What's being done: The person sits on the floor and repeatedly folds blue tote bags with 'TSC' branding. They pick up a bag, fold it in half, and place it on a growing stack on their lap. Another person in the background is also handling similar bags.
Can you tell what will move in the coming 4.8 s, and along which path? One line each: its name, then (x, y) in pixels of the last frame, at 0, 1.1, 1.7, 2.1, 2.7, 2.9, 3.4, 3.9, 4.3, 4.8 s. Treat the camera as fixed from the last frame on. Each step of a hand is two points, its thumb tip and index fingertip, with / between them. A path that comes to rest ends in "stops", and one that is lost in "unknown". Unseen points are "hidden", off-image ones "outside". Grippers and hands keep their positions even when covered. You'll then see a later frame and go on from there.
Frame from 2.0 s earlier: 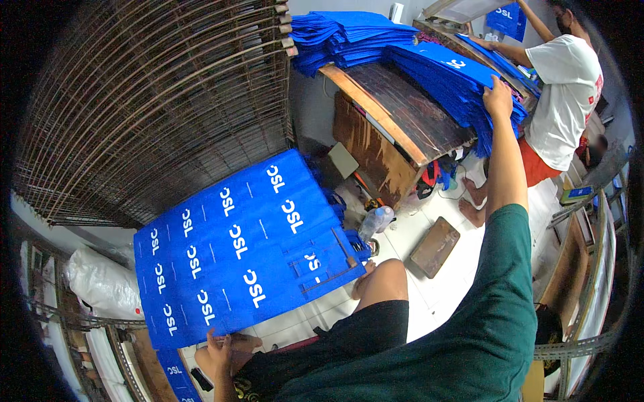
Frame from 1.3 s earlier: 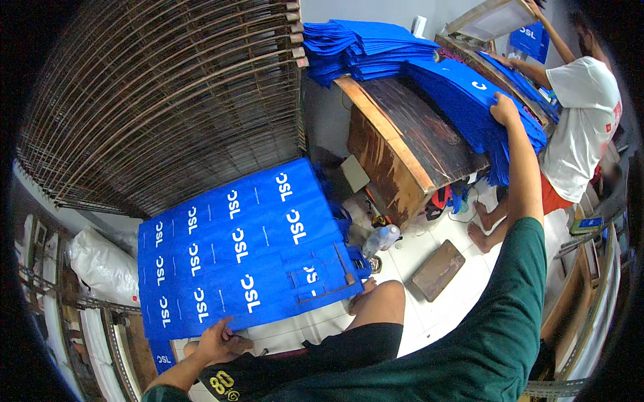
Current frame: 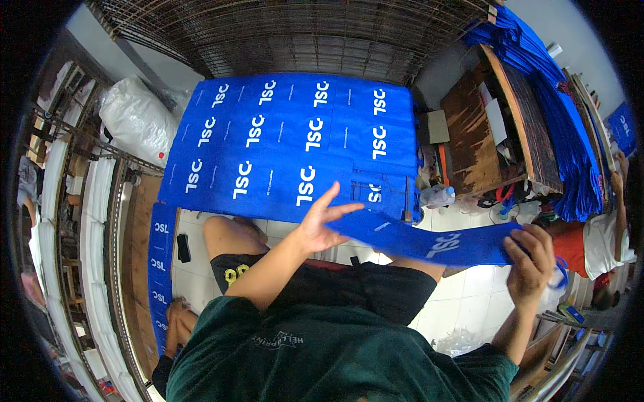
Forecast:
blue printed tote bag: (433, 244) (370, 195) stops
metal wire drying rack tray: (302, 25) (302, 25) (302, 25) (302, 25) (321, 4) (333, 35) (303, 135) (300, 139) (288, 147) (288, 147)
blue printed tote bag: hidden hidden hidden hidden hidden hidden (607, 147) (584, 148) (528, 118) (249, 113)
left hand: (336, 186)/(366, 205) (325, 212)/(325, 200) (324, 211)/(324, 199) (319, 184)/(315, 167) outside (286, 0)/(282, 3) (281, 189)/(284, 191) (299, 199)/(291, 199) (314, 240)/(301, 228) (322, 280)/(326, 273)
right hand: (512, 252)/(510, 242) (409, 231)/(406, 223) (409, 230)/(406, 220) (413, 230)/(418, 210) (459, 225)/(470, 209) (490, 224)/(500, 213) (604, 199)/(591, 182) (604, 183)/(605, 180) (583, 125)/(581, 114) (303, 93)/(281, 65)

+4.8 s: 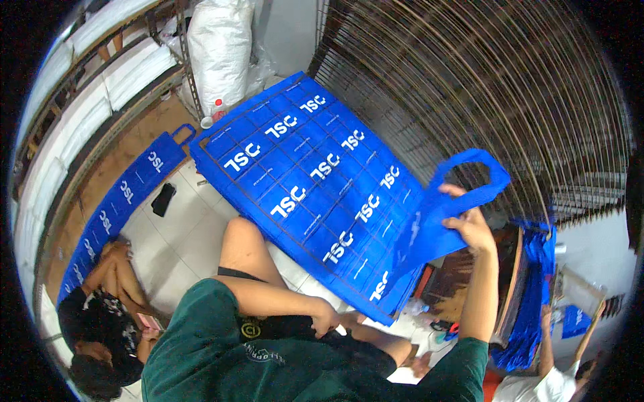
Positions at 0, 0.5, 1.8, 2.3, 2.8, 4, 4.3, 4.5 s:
blue printed tote bag: (433, 226) (317, 107) (307, 103) (310, 103) (309, 102) (315, 100) stops
left hand: (315, 335)/(319, 330) (336, 303)/(343, 300) (354, 309)/(358, 306) (343, 299)/(349, 297) (344, 302)/(351, 299) (301, 302)/(301, 290) (320, 340)/(326, 328) (318, 333)/(323, 322)
right hand: (446, 225)/(448, 190) (364, 103)/(370, 96) (357, 134)/(354, 138) (360, 143)/(359, 141) (358, 143)/(359, 144) (420, 347)/(425, 347) (400, 345)/(410, 348) (400, 344)/(408, 343)

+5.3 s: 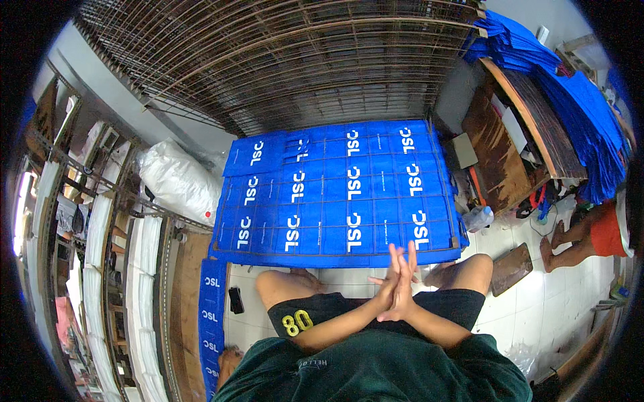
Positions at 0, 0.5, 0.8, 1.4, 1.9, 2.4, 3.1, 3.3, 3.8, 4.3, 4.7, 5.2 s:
left hand: (407, 279)/(412, 262) (388, 263)/(368, 239) (389, 266)/(361, 244) (391, 276)/(358, 251) (386, 265)/(356, 247) (388, 269)/(367, 247) (398, 276)/(373, 255) (398, 275)/(377, 253) (393, 277)/(388, 251) (407, 297)/(405, 270) (408, 290)/(405, 265) (387, 282)/(400, 262)
right hand: (376, 315)/(407, 253) (362, 289)/(377, 252) (371, 320)/(391, 258) (366, 303)/(390, 264) (365, 295)/(387, 255) (372, 289)/(386, 257) (379, 294)/(383, 265) (379, 291)/(385, 267) (394, 274)/(398, 258) (378, 297)/(374, 275) (384, 289)/(375, 271) (384, 274)/(398, 248)

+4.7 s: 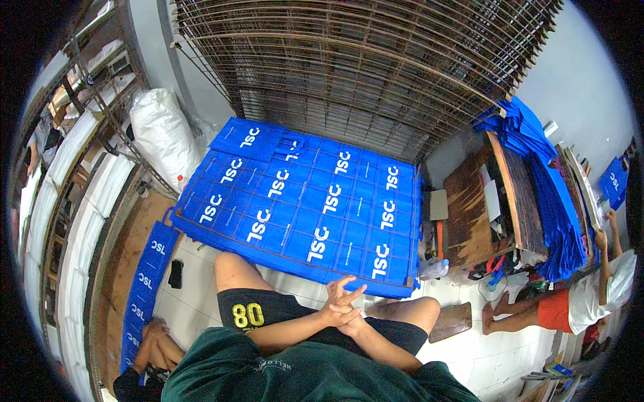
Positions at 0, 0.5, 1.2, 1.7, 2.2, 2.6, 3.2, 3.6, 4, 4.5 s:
blue printed tote bag: hidden hidden hidden hidden hidden hidden (597, 233) (571, 211) (571, 211) (436, 230)
left hand: (360, 311)/(364, 287) (344, 298)/(357, 285) (357, 334)/(365, 303) (353, 320)/(345, 316) (352, 318)/(342, 317) (349, 320)/(339, 317) (337, 310)/(331, 298) (334, 311)/(326, 298) (365, 310)/(359, 300) (324, 247)/(381, 255)
right hand: (337, 305)/(330, 287) (340, 291)/(360, 271) (345, 304)/(353, 286) (425, 295)/(431, 296) (417, 292)/(426, 292) (420, 291)/(427, 286) (588, 236)/(585, 232) (587, 238)/(580, 225) (586, 228)/(585, 222) (506, 252)/(505, 242)

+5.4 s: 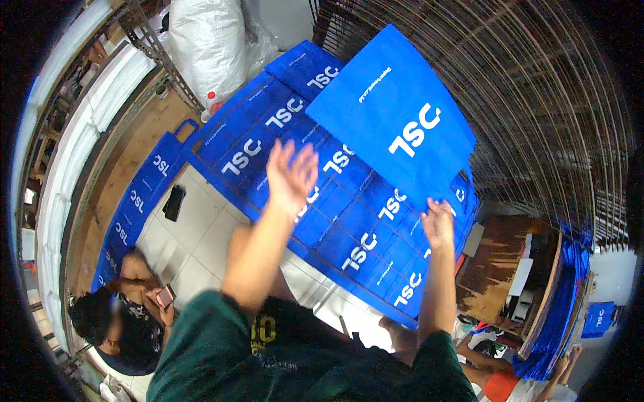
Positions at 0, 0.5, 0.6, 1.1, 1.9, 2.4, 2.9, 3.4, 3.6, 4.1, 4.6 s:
blue printed tote bag: (399, 121) (371, 113) stops
left hand: (282, 143)/(299, 142) (373, 204)/(370, 202) (373, 203)/(369, 199) (372, 203)/(368, 196) (370, 202)/(366, 195) (369, 200)/(366, 194) (370, 198)/(367, 191) (357, 206)/(358, 198) (362, 228)/(360, 221) (345, 335)/(343, 328) (339, 311)/(333, 305)
right hand: (431, 201)/(439, 198) (398, 161)/(409, 157) (401, 158)/(411, 156) (399, 160)/(408, 158) (396, 165)/(421, 173) (397, 166)/(422, 175) (408, 175)/(430, 184) (453, 210)/(470, 200) (503, 267)/(512, 261) (544, 355)/(543, 351) (556, 375)/(552, 354)

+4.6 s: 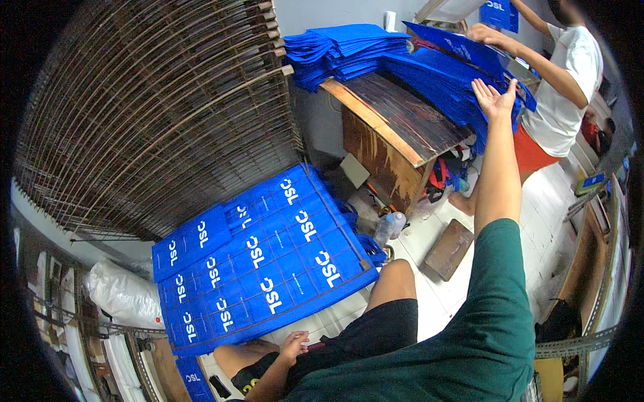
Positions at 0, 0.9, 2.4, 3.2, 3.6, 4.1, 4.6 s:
blue printed tote bag: (463, 52) (289, 230) (247, 212) (244, 212) (242, 212) stops
left hand: (306, 334)/(305, 334) (265, 301)/(310, 293) (246, 292)/(247, 288) (249, 292)/(251, 288) (251, 293)/(250, 288) (256, 294)/(255, 289) (262, 309)/(259, 302)
right hand: (515, 79)/(489, 86) (351, 194)/(350, 175) (286, 203)/(292, 191) (285, 209)/(294, 194) (286, 206)/(303, 192) (309, 236)/(317, 219) (374, 234)/(376, 219)

